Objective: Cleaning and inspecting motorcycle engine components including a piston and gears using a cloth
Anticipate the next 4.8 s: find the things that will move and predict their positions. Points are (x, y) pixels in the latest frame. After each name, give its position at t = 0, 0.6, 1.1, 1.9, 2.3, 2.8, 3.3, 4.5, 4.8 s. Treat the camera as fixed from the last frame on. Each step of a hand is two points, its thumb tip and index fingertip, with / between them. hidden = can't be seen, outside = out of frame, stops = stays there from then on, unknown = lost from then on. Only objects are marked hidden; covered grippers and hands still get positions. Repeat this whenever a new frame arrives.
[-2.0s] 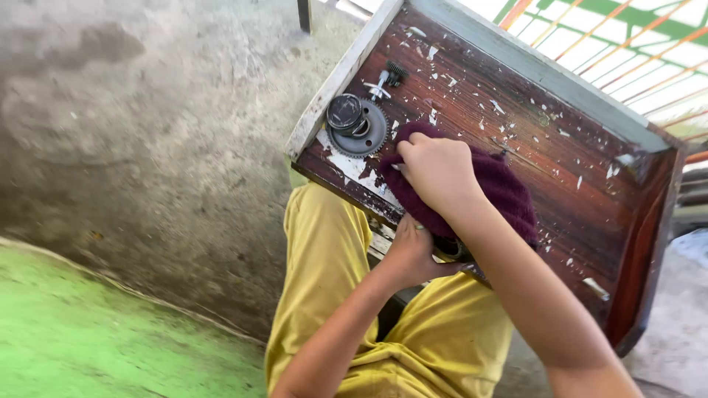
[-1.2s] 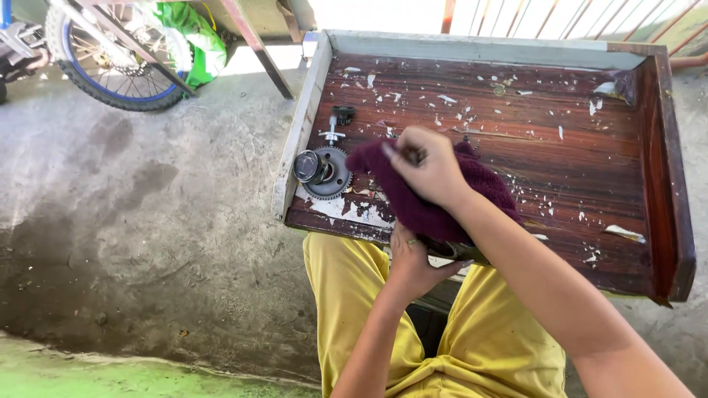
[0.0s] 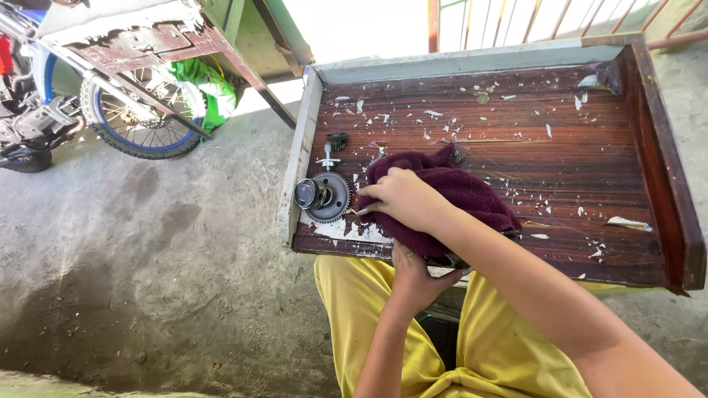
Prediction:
maroon cloth: (442, 205) (437, 207) (423, 206) (402, 222) (398, 227) (410, 209) (428, 204) (430, 195) (431, 198)
dark metal cylinder head: (445, 256) (446, 257) (436, 256) (421, 266) (421, 269) (427, 255) (428, 254) (418, 251) (422, 253)
left hand: (458, 272)/(427, 237) (455, 273)/(421, 233) (452, 270)/(406, 229) (442, 289)/(387, 237) (441, 287)/(380, 234) (450, 268)/(411, 231) (444, 269)/(409, 237) (442, 263)/(401, 224) (443, 262)/(406, 223)
right hand: (365, 212)/(365, 195) (359, 210)/(368, 189) (349, 218)/(372, 186) (357, 225)/(358, 198) (345, 224)/(359, 205) (352, 188)/(369, 185) (369, 206)/(364, 184) (369, 202)/(364, 176) (365, 201)/(363, 176)

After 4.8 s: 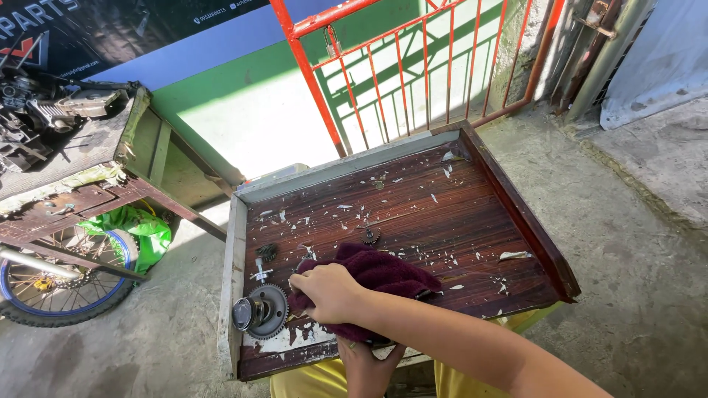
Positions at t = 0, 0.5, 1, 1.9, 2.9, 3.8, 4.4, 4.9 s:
dark metal cylinder head: (382, 342) (380, 338) (379, 338) (387, 335) (389, 337) (390, 337) (392, 338) (399, 329)
left hand: (404, 344)/(358, 315) (403, 344)/(357, 318) (403, 344)/(354, 321) (409, 344)/(364, 322) (409, 344)/(364, 323) (410, 346)/(360, 320) (412, 346)/(374, 327) (413, 347)/(374, 331)
right hand: (308, 310)/(300, 286) (312, 309)/(300, 292) (311, 308)/(300, 291) (312, 310)/(302, 291) (313, 312)/(303, 294) (316, 314)/(303, 295) (311, 316)/(304, 301) (313, 319)/(312, 315)

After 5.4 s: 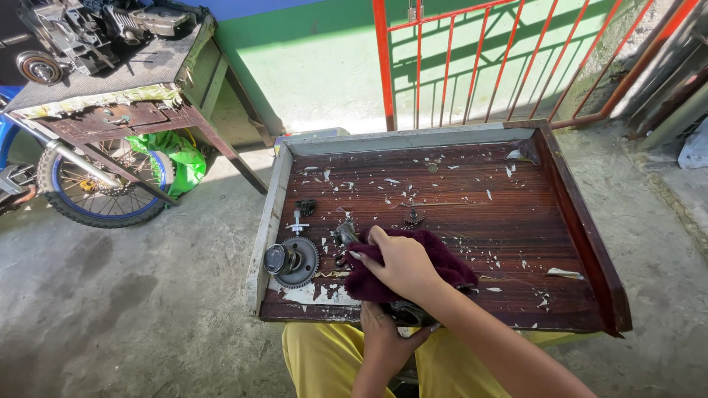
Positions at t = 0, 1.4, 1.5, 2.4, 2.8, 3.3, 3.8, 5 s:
maroon cloth: (412, 268) (488, 301) (494, 303) (496, 303) (535, 318) (533, 317) (572, 347) (578, 319)
dark metal cylinder head: (404, 304) (411, 283) (411, 277) (449, 246) (492, 231) (500, 223) (516, 215) (511, 191)
left hand: (431, 328)/(378, 300) (455, 356)/(381, 308) (453, 336)/(373, 288) (456, 295)/(442, 216) (476, 281)/(499, 193) (534, 225)/(537, 197) (581, 257)/(591, 199) (575, 196)/(560, 161)
right hand: (361, 258)/(376, 245) (399, 325)/(431, 342) (432, 328)/(438, 342) (492, 285)/(504, 275) (582, 285)/(589, 288) (591, 289)/(593, 294) (680, 345)/(670, 360) (632, 296)/(640, 305)

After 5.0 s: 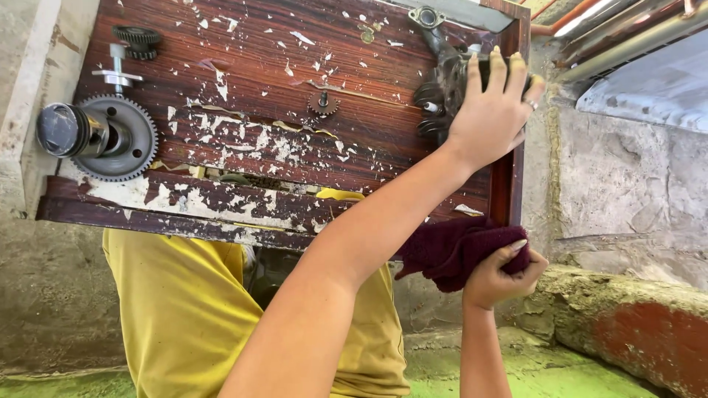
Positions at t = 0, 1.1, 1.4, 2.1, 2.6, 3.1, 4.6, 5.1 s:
dark metal cylinder head: (459, 94) (457, 91) (457, 86) (448, 61) (451, 65) (468, 78) stops
left hand: (518, 122)/(531, 70) (481, 143)/(521, 71) (489, 129)/(508, 64) (533, 70)/(519, 5) (527, 84)/(511, 23) (344, 188)/(350, 175) (379, 27)/outside unknown
right hand: (517, 244)/(516, 249) (520, 242)/(514, 247) (517, 243)/(511, 249) (518, 238)/(519, 244) (509, 238)/(514, 245) (534, 240)/(530, 242) (532, 252)/(534, 253) (533, 252)/(533, 253)

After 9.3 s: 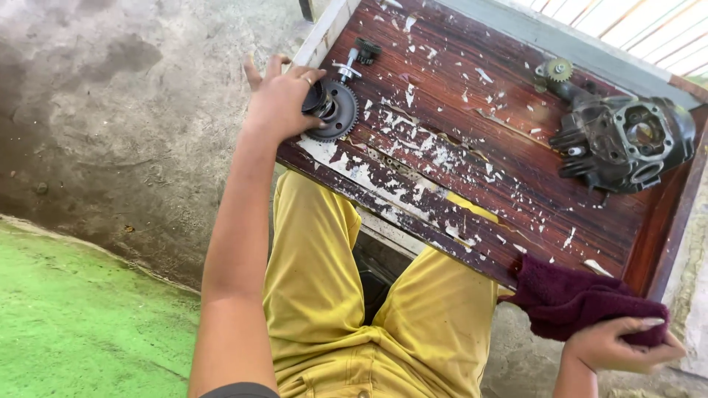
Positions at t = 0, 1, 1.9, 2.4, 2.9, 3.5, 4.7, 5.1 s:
maroon cloth: (577, 301) (587, 305) (465, 209) (469, 224) (442, 223) (445, 224) stops
metal piston: (313, 97) (425, 160) (421, 165) (426, 162) (433, 167) (427, 163) stops
left hand: (319, 129)/(320, 70) (419, 137)/(440, 139) (415, 143)/(438, 132) (414, 138)/(442, 131) (433, 143)/(452, 136) (420, 139)/(444, 134) stops
right hand: (659, 323)/(656, 324) (688, 339)/(697, 331) (442, 174)/(444, 166) (520, 182)/(466, 162) (446, 183)/(428, 170) (455, 182)/(436, 172) (460, 190)/(464, 183) (439, 193)/(450, 190)

